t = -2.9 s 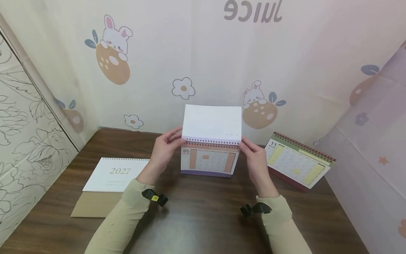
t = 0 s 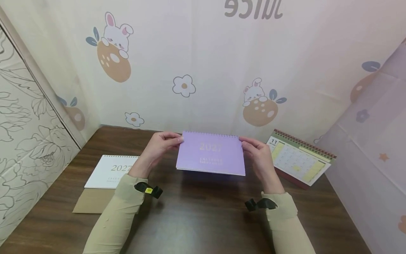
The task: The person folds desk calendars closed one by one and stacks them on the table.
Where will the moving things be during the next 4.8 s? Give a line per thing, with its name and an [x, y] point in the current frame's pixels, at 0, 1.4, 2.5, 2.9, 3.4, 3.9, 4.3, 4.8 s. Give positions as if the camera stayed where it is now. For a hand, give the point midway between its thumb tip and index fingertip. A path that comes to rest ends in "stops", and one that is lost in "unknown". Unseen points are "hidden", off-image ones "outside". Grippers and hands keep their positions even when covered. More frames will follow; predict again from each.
purple desk calendar: [211, 155] [210, 155] [210, 155] [209, 157] [209, 159] [208, 168] [207, 178] [206, 183]
left hand: [188, 139] [190, 143] [190, 146] [189, 148] [188, 150] [185, 159] [183, 168] [182, 176]
right hand: [247, 140] [244, 147] [242, 150] [242, 152] [243, 155] [244, 165] [244, 174] [242, 180]

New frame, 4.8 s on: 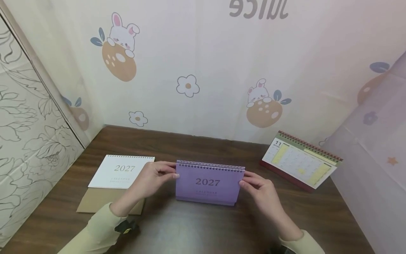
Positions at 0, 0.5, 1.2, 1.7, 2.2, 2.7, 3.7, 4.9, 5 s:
purple desk calendar: [209, 183] [208, 183] [209, 183] [210, 182] [209, 181] [207, 186] [206, 193] stops
left hand: [185, 176] [183, 187] [183, 187] [183, 186] [183, 182] [185, 177] [187, 184] stops
right hand: [245, 182] [244, 192] [244, 193] [246, 191] [245, 188] [245, 182] [240, 189] stops

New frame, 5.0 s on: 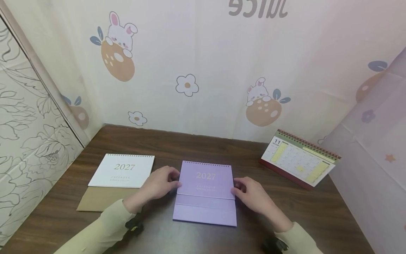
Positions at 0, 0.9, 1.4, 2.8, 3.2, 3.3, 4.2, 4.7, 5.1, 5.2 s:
left hand: [185, 181] [199, 190] [202, 197] [204, 206] [204, 206] [204, 205] [185, 186] [187, 185] [187, 183] [188, 182]
right hand: [240, 186] [230, 199] [224, 203] [217, 207] [217, 207] [218, 206] [240, 196] [237, 198] stops

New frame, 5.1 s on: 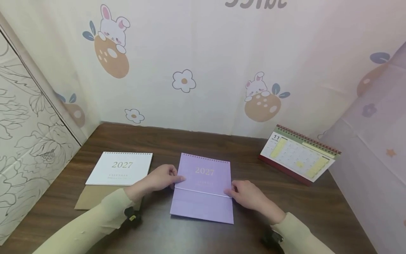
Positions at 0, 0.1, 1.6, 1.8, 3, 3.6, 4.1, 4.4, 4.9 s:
purple desk calendar: [204, 187] [204, 186] [187, 182] [179, 182] [144, 178] [131, 179] [122, 179] [118, 180] [117, 180]
left hand: [185, 180] [186, 180] [172, 168] [164, 169] [127, 166] [114, 166] [105, 165] [102, 167] [102, 168]
right hand: [235, 195] [235, 195] [220, 189] [213, 189] [177, 182] [163, 189] [150, 186] [146, 187] [146, 188]

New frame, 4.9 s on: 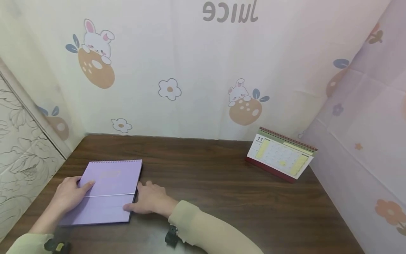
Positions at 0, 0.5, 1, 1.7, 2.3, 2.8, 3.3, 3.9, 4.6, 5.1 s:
left hand: [89, 179] [97, 175] [115, 172] [172, 167] [211, 164] [235, 153] [250, 143] [265, 136] stops
right hand: [135, 196] [141, 191] [167, 185] [225, 173] [269, 174] [310, 170] [327, 162] [324, 156] [325, 159] [329, 156]

